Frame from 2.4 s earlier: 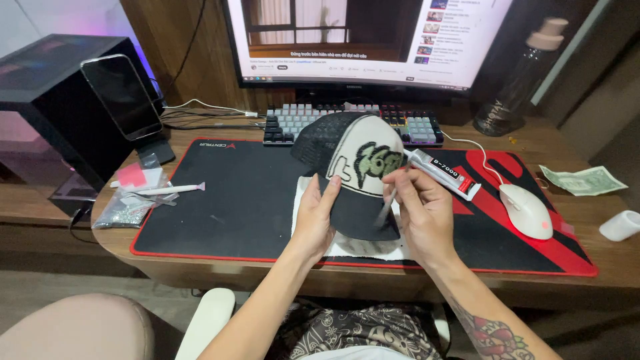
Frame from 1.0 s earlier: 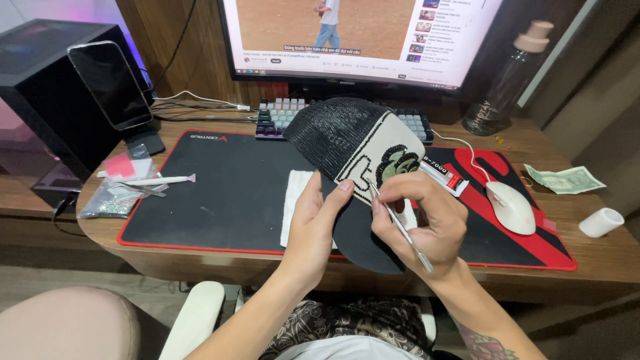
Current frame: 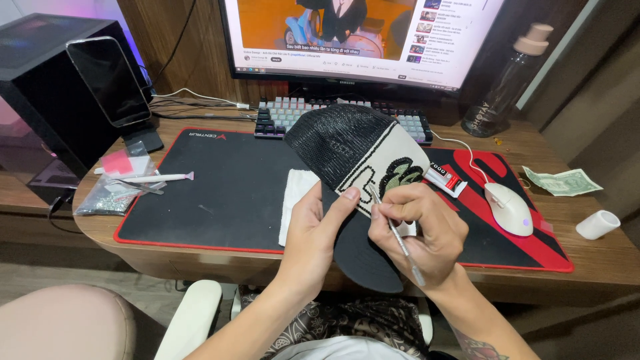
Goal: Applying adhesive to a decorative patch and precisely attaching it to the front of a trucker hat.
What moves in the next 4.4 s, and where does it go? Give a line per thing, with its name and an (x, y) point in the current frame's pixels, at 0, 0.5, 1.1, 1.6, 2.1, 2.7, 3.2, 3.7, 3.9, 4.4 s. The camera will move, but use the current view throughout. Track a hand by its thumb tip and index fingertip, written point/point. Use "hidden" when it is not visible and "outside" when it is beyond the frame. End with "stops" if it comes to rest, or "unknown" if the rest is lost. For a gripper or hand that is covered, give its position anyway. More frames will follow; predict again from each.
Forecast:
black and white trucker hat: (360, 178) (353, 173) (350, 174) (348, 176) (345, 177) (332, 174) stops
thin metal tool: (397, 235) (384, 233) (385, 229) (379, 228) (374, 227) (379, 213) (370, 198) (362, 208) (362, 206) (367, 220)
left hand: (354, 190)/(363, 175) (353, 189)/(360, 189) (351, 182)/(354, 197) (348, 184)/(352, 194) (347, 180)/(349, 191) (333, 171)/(335, 180) (338, 172)/(338, 179) (341, 179)/(339, 188) stops
right hand: (375, 203)/(387, 213) (369, 204)/(377, 214) (366, 195)/(372, 207) (366, 193)/(368, 208) (360, 194)/(363, 209) (370, 200)/(369, 234) (367, 195)/(356, 203) (362, 196)/(353, 212) (363, 195)/(353, 218) (359, 194)/(346, 214)

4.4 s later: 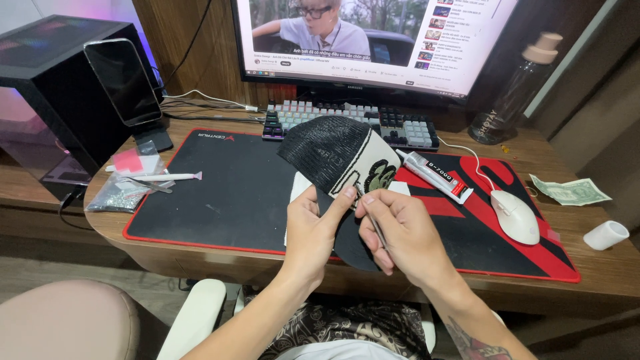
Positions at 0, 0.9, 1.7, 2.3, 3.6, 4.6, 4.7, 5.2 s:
thin metal tool: (374, 223) (360, 210) (360, 208) (363, 203) (368, 204) (368, 205) (371, 210) (370, 204)
left hand: (353, 181)/(348, 192) (344, 184)/(343, 204) (345, 175)/(343, 188) (352, 179)/(347, 189) (353, 186)/(346, 197) (350, 192)/(344, 199) stops

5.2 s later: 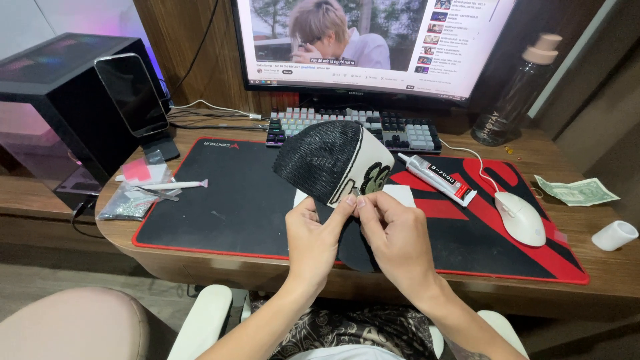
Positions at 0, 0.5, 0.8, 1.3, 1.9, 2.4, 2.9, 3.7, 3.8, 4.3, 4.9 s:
thin metal tool: (370, 208) (369, 203) (360, 202) (362, 204) (359, 204) (366, 217) (355, 202) (355, 203) (354, 203) (355, 200) hidden
left hand: (348, 197)/(345, 207) (350, 192)/(342, 203) (350, 194)/(345, 207) (348, 197)/(344, 210) (340, 200)/(338, 217) (337, 204)/(333, 219) (335, 205)/(332, 222) (334, 208)/(331, 222) (332, 208)/(331, 221) (334, 207)/(331, 222) (338, 199)/(330, 219)

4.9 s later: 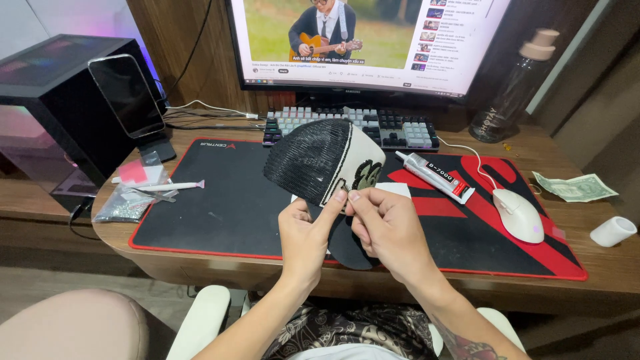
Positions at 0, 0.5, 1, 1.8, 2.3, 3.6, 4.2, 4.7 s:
black and white trucker hat: (328, 177) (327, 177) (326, 177) (332, 180) (336, 182) (343, 185) (349, 178) (349, 170)
thin metal tool: hidden hidden hidden (355, 199) (359, 199) (363, 201) (369, 195) (375, 183)
left hand: (335, 198)/(327, 219) (335, 201)/(331, 224) (345, 192)/(345, 209) (347, 194)/(344, 211) (351, 194)/(344, 216) (350, 206)/(311, 227) (356, 198)/(349, 213) (357, 188)/(352, 191)
right hand: (354, 194)/(344, 215) (354, 195)/(343, 216) (356, 194)/(345, 215) (359, 194)/(353, 217) (363, 201)/(357, 217) (365, 208)/(377, 222) (372, 200)/(383, 213) (378, 182)/(377, 205)

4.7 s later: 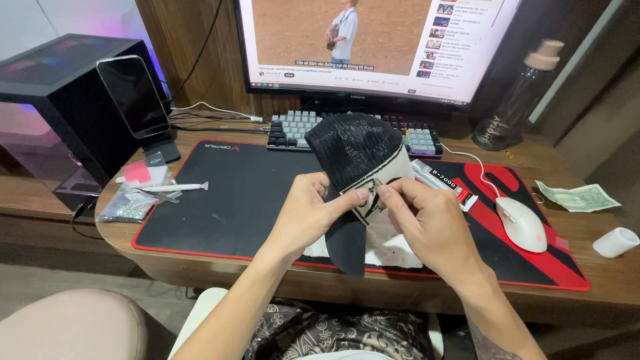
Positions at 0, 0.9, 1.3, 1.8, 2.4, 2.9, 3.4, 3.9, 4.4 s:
thin metal tool: (383, 190) (389, 185) (396, 189) (398, 190) (395, 195) (387, 196) (390, 198) (387, 201) (373, 197)
left hand: (365, 194)/(360, 197) (352, 178)/(357, 165) (354, 183)/(361, 165) (355, 182)/(362, 164) (355, 188)/(364, 172) (353, 190)/(363, 176) (357, 189)/(367, 176) (352, 195)/(363, 179) (346, 198)/(358, 180)
right hand: (386, 189)/(385, 212) (389, 182)/(386, 178) (392, 184)/(392, 186) (393, 184)/(391, 186) (388, 189)/(386, 191) (386, 191)/(382, 197) (382, 194)/(379, 197) (380, 201)/(374, 205) (378, 195)/(374, 199)

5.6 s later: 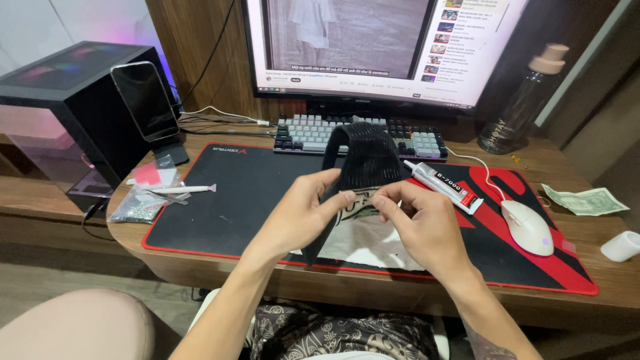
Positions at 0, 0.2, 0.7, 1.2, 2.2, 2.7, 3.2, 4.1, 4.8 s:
thin metal tool: (386, 201) (395, 202) (394, 198) (389, 199) (374, 198) (384, 203) (383, 202) (371, 197) (380, 198)
left hand: (352, 193)/(361, 180) (354, 185)/(362, 173) (349, 183)/(356, 167) (338, 186)/(342, 170) (331, 188)/(339, 172) (337, 189)/(343, 172) (336, 190)/(344, 173) (346, 191)/(354, 172) (347, 187)/(352, 171)

